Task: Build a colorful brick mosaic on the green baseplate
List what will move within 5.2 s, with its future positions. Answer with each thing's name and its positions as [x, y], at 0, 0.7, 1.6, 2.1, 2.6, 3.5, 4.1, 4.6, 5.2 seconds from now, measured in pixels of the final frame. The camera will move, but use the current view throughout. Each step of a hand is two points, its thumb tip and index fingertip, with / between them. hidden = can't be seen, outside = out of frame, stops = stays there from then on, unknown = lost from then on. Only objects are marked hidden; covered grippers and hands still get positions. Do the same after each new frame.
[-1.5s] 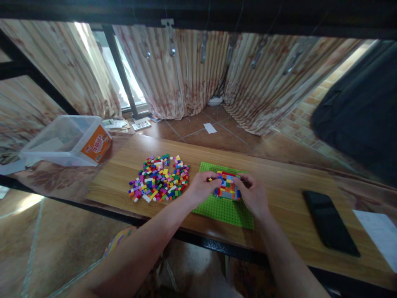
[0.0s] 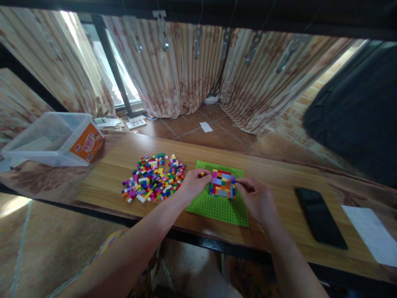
small yellow brick: [202, 175] [203, 176] [206, 175] [219, 179] [228, 181] [232, 180] [231, 181] hidden hidden
small blue brick: [234, 181] [224, 183] [224, 183] hidden hidden hidden hidden hidden hidden
small dark green brick: hidden hidden hidden hidden hidden hidden hidden [223, 179] [239, 178]
left hand: [213, 177]/[215, 177] [214, 179]/[216, 180] [209, 186]/[217, 174] [219, 184]/[220, 179] [222, 184]/[217, 187] [213, 181]/[210, 183] [215, 184]/[213, 186] [219, 182]/[217, 181] [223, 184]/[220, 184]
right hand: [237, 184]/[233, 183] [228, 181]/[225, 183] [233, 178]/[227, 176] [221, 182]/[218, 182] [230, 182]/[226, 182] [232, 180]/[232, 182] [229, 180]/[234, 180] [225, 181]/[221, 181] [240, 180]/[237, 179]

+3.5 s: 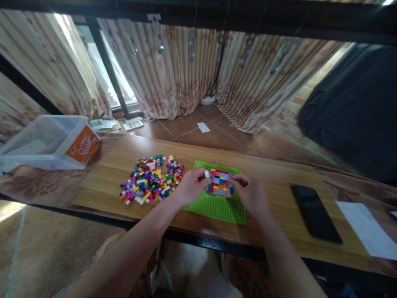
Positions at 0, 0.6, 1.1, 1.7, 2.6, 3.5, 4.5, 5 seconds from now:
long white brick: [207, 174] [210, 177] [212, 175] [215, 179] [210, 174] [211, 175] [221, 181] [223, 183]
small dark green brick: hidden hidden [221, 179] [236, 177] [231, 178] [231, 177] hidden hidden
left hand: [211, 181]/[208, 183] [213, 184]/[212, 186] [217, 182]/[215, 181] [221, 184]/[218, 184] [213, 179]/[210, 181] [213, 180]/[212, 183] [221, 184]/[225, 185] [210, 180]/[210, 176]
right hand: [230, 180]/[229, 181] [227, 180]/[232, 180] [223, 181]/[219, 181] [237, 179]/[235, 179] [232, 181]/[231, 181] [230, 175]/[230, 177] [224, 184]/[221, 182] [226, 184]/[222, 186]

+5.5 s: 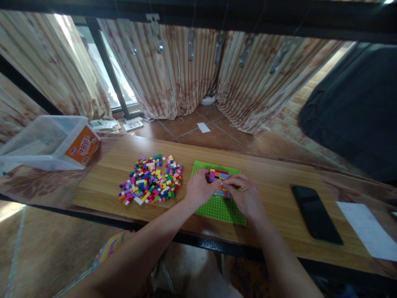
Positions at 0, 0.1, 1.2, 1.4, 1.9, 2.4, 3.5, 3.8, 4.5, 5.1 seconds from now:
small magenta brick: hidden hidden hidden hidden hidden [197, 172] [212, 175] stops
left hand: [220, 181]/[212, 179] [220, 181]/[212, 178] [200, 167]/[200, 169] [173, 163]/[178, 164] [173, 177]/[177, 175] [200, 176]/[200, 178] [211, 177]/[212, 177] [211, 179]/[213, 179] stops
right hand: [224, 183]/[221, 186] [224, 183]/[221, 186] [240, 174]/[242, 185] [240, 175]/[239, 183] [234, 178]/[233, 184] [232, 177]/[228, 176] [232, 180]/[229, 182] [229, 181]/[226, 183] [229, 181]/[225, 183] [231, 180]/[228, 177]

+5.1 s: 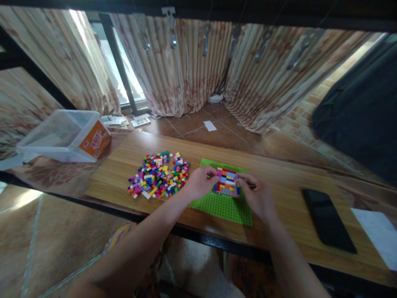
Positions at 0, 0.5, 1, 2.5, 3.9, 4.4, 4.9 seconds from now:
small red brick: hidden hidden hidden hidden hidden [231, 180] [246, 182]
left hand: [217, 178]/[219, 179] [218, 177]/[219, 179] [217, 177]/[218, 179] [175, 165]/[176, 163] [228, 178]/[226, 176] [228, 179]/[224, 179] [223, 178]/[220, 176]
right hand: [239, 179]/[235, 176] [236, 180]/[236, 175] [236, 179]/[236, 175] [239, 177]/[237, 177] [227, 184]/[223, 181] [234, 182]/[232, 182] [246, 185]/[244, 183]

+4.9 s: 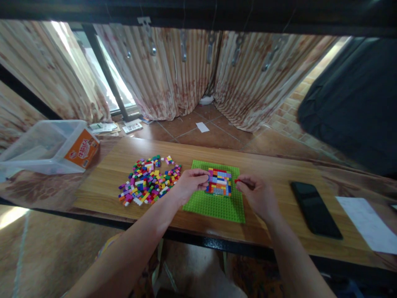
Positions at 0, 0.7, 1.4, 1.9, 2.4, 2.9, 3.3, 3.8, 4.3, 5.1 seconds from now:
small red brick: [237, 180] [228, 180] [227, 179] hidden hidden hidden hidden hidden hidden hidden
small blue brick: hidden hidden hidden hidden [218, 181] [220, 183] [232, 181] [229, 181] stops
left hand: [213, 178]/[211, 177] [212, 179]/[211, 178] [213, 182]/[213, 181] [212, 185]/[216, 180] [219, 184]/[217, 180] [222, 183]/[219, 182] [212, 179]/[211, 176] stops
right hand: [236, 183]/[235, 181] [230, 182]/[228, 181] [227, 180]/[227, 179] [237, 176]/[237, 176] [219, 184]/[217, 181] [221, 185]/[219, 186] [232, 183]/[230, 180] [230, 183]/[230, 180] stops

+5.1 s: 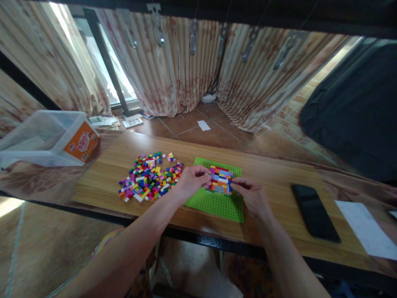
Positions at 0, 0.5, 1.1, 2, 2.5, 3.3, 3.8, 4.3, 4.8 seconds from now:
small green brick: hidden hidden hidden hidden [218, 176] [207, 168] stops
small white brick: hidden hidden hidden [211, 180] [215, 179] hidden hidden [222, 182] [223, 184]
left hand: [211, 178]/[211, 176] [213, 179]/[212, 179] [205, 171]/[203, 170] [212, 181]/[215, 178] [220, 181]/[219, 177] [208, 169]/[208, 168] [208, 172]/[210, 171] stops
right hand: [230, 184]/[232, 182] [229, 182]/[232, 181] [232, 183]/[232, 179] [223, 182]/[219, 178] [217, 181]/[217, 177] [240, 176]/[236, 174] [238, 178]/[234, 177] [224, 183]/[222, 183] [222, 183]/[223, 179]

